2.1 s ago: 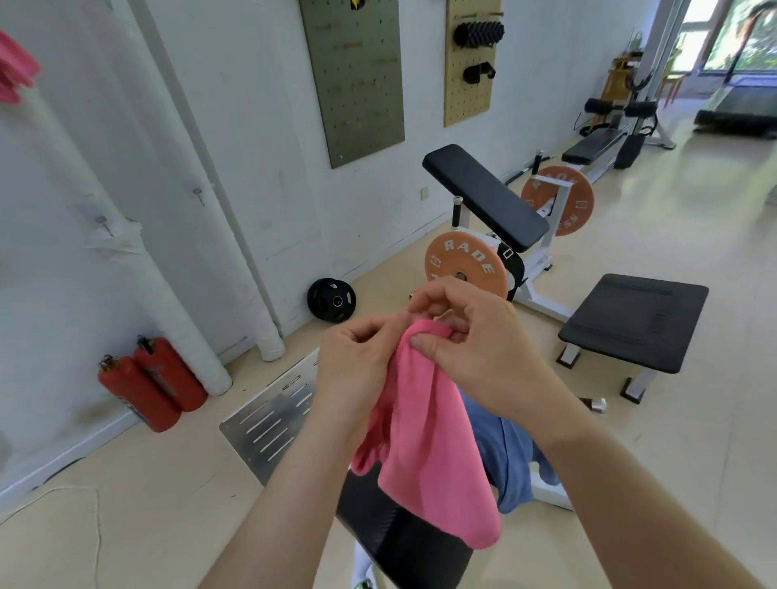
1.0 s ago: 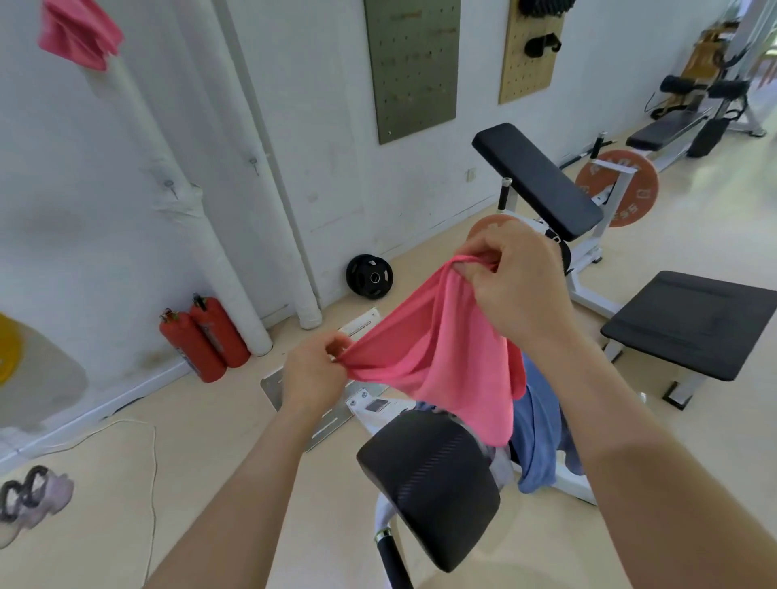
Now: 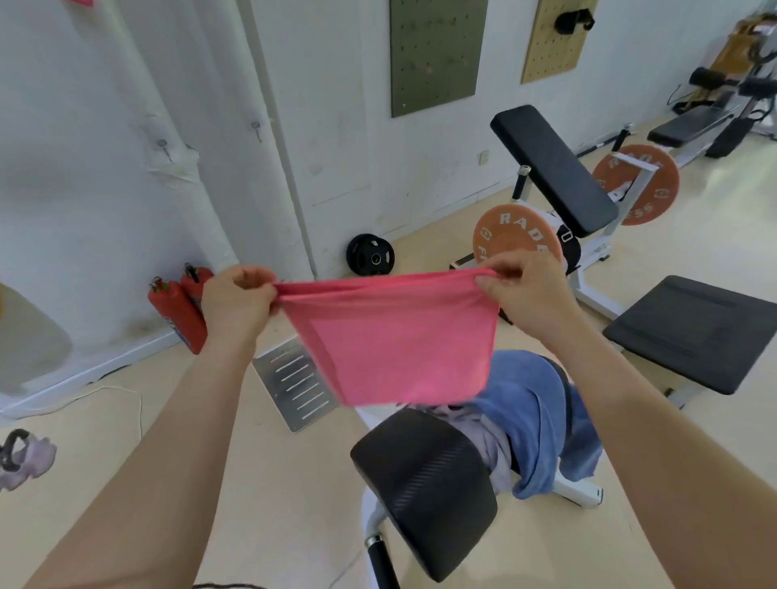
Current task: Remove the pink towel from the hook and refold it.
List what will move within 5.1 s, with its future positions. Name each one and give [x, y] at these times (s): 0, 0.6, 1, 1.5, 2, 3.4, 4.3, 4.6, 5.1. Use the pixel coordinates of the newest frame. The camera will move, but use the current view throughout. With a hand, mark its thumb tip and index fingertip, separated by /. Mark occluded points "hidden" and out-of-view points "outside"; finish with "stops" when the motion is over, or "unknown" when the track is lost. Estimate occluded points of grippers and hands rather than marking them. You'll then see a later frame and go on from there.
pink towel: [396, 335] [432, 454] [434, 449] [443, 449] [425, 430] [461, 442] [451, 406] [431, 415] [492, 414]
left hand: [267, 293]/[275, 276] [347, 551]/[358, 534] [351, 508]/[352, 506] [362, 514]/[374, 504] [387, 399]/[400, 406] [449, 393]/[452, 380] [415, 351]/[429, 346] [402, 341]/[418, 337] [406, 382]/[414, 365]
right hand: [481, 278]/[473, 274] [515, 495]/[502, 501] [504, 501]/[507, 493] [508, 453]/[511, 456] [503, 354]/[500, 346] [459, 399]/[459, 408] [493, 409]/[487, 376] [494, 422]/[493, 406] [497, 369]/[530, 372]

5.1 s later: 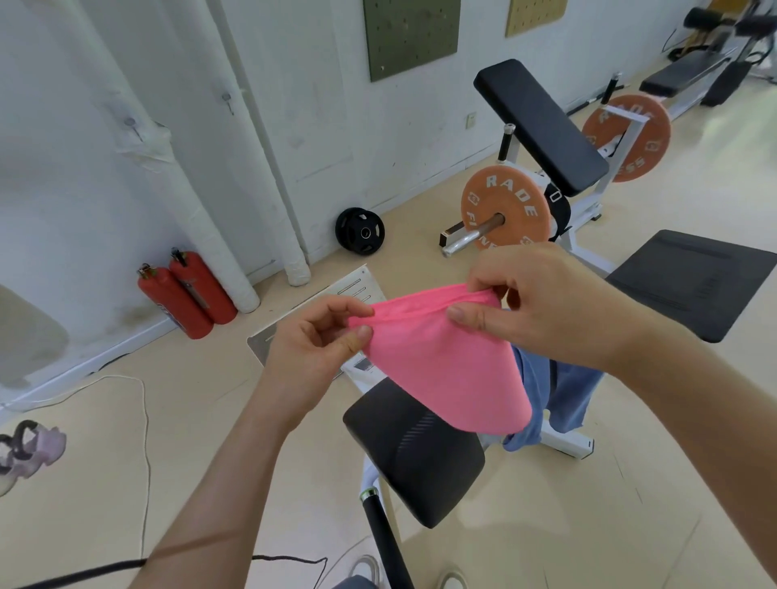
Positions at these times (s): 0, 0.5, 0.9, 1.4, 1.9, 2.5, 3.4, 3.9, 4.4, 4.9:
pink towel: [449, 355] [396, 376] [390, 376] [358, 317] [409, 425] [438, 454] [458, 424] [449, 363] [454, 395] [492, 379]
left hand: [370, 333]/[375, 315] [375, 323]/[374, 317] [345, 323]/[344, 300] [341, 349]/[347, 341] [439, 491]/[443, 487] [451, 433]/[448, 399] [398, 373]/[398, 369] [364, 295]/[370, 280] [453, 334]/[478, 314] [475, 316]/[478, 306]
right hand: [448, 309]/[483, 312] [465, 377]/[467, 352] [418, 334]/[444, 336] [428, 314]/[415, 317] [465, 445]/[462, 438] [502, 499]/[503, 484] [548, 453]/[538, 447] [560, 377]/[570, 345] [483, 331]/[464, 324] [482, 328]/[478, 271]

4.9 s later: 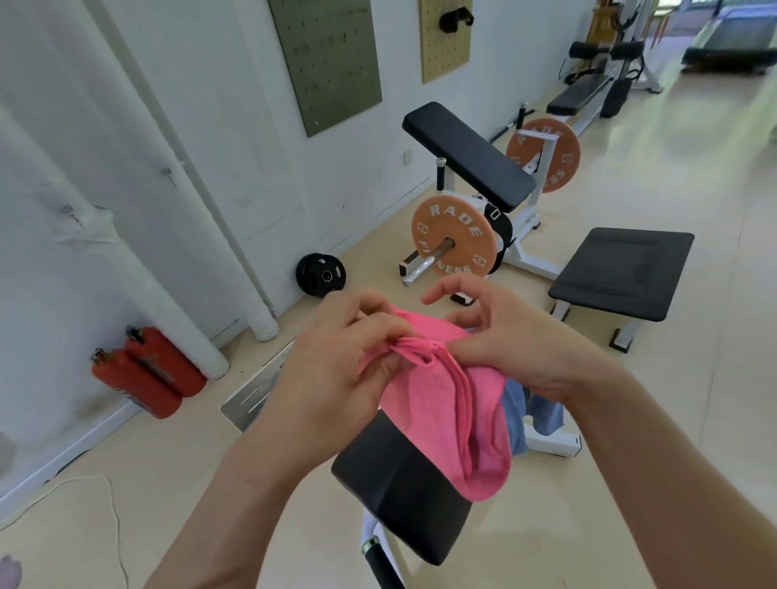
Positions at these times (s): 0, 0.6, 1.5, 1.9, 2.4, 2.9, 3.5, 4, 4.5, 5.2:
pink towel: [447, 401] [434, 401] [379, 412] [370, 423] [294, 437] outside outside outside outside outside
left hand: [419, 348]/[421, 338] [416, 387]/[412, 359] [372, 415]/[374, 375] [361, 383]/[364, 353] [254, 449]/[259, 426] outside outside outside outside outside
right hand: [431, 356]/[419, 306] [388, 338]/[394, 301] [390, 414]/[384, 383] [349, 390]/[382, 392] [266, 384]/[293, 363] [1, 528]/outside outside outside outside outside

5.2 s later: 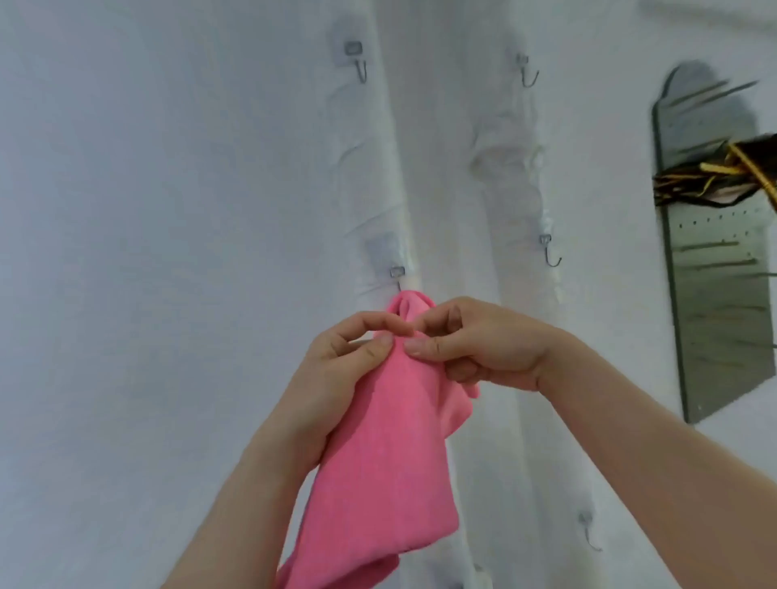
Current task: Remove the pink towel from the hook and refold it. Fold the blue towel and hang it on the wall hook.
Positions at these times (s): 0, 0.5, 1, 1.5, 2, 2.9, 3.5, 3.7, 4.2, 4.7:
pink towel: [382, 461] [366, 164] [367, 135] [387, 130] [376, 125] hidden hidden hidden hidden hidden
left hand: [393, 337]/[410, 335] [363, 83]/[372, 76] [363, 59]/[368, 59] [356, 117]/[367, 109] [322, 126]/[332, 89] outside unknown
right hand: [405, 347]/[407, 354] [373, 82]/[377, 91] [367, 63]/[378, 77] [379, 95]/[376, 106] [426, 150]/[406, 143] outside unknown

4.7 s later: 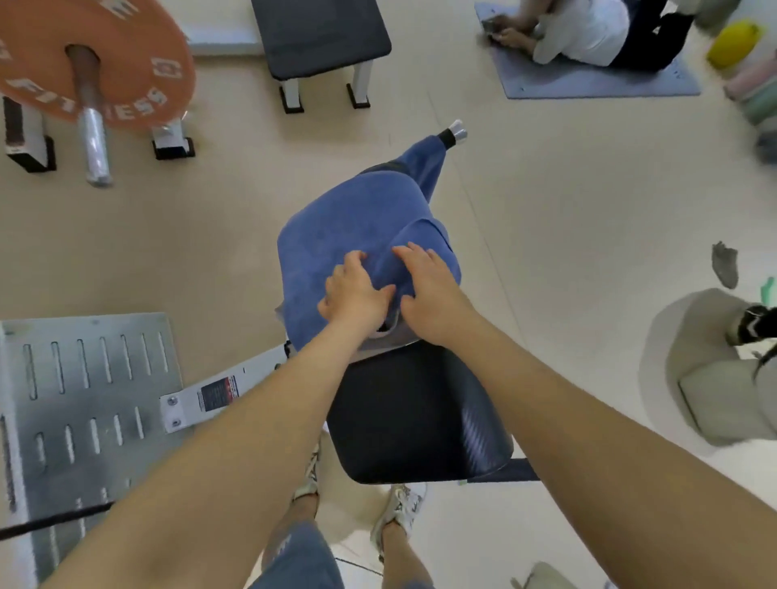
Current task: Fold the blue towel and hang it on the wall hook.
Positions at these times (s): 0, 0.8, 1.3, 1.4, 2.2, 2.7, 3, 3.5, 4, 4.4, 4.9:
blue towel: [362, 243] [530, 321] [487, 411] [504, 383] [443, 407] [487, 427] [522, 450] outside outside outside outside
left hand: [391, 283]/[373, 267] [526, 319]/[585, 328] [382, 431]/[394, 441] [364, 453]/[370, 433] [321, 583]/[303, 545] [522, 471]/[527, 449] [562, 497]/[562, 486] outside outside unknown
right hand: [406, 295]/[398, 245] [699, 247]/[651, 248] [600, 283]/[591, 291] [691, 238]/[661, 239] [569, 403]/[551, 396] [533, 474]/[515, 471] [548, 436]/[541, 432] outside unknown

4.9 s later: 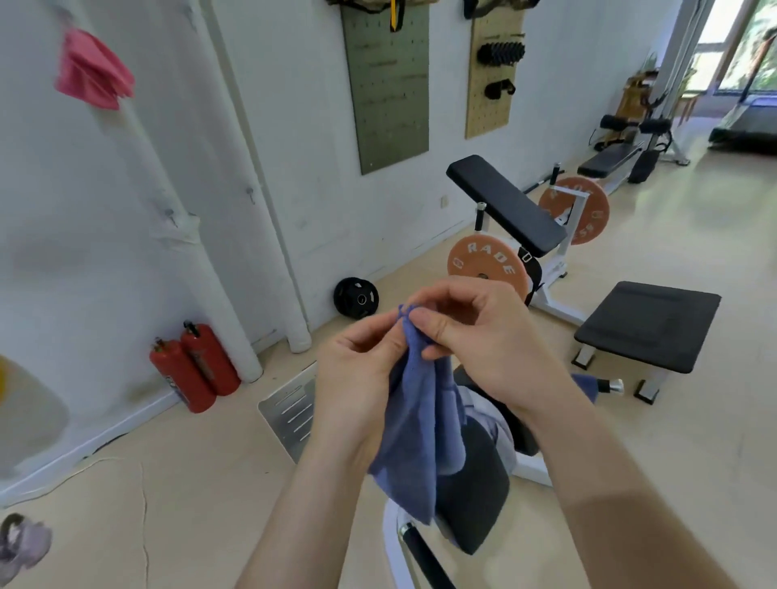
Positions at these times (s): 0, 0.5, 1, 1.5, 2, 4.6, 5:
blue towel: [419, 419] [477, 375] [452, 377] [441, 322] [449, 361] [446, 437] [447, 400]
left hand: [416, 317]/[426, 309] [441, 283]/[454, 265] [450, 299]/[445, 266] [311, 379]/[317, 377] [316, 392]/[325, 375] [392, 498]/[399, 492] [438, 415]/[446, 411]
right hand: [415, 310]/[405, 311] [444, 273]/[452, 270] [439, 266]/[429, 269] [472, 234]/[468, 236] [481, 264]/[476, 265] [508, 432]/[507, 426] [455, 397]/[445, 390]

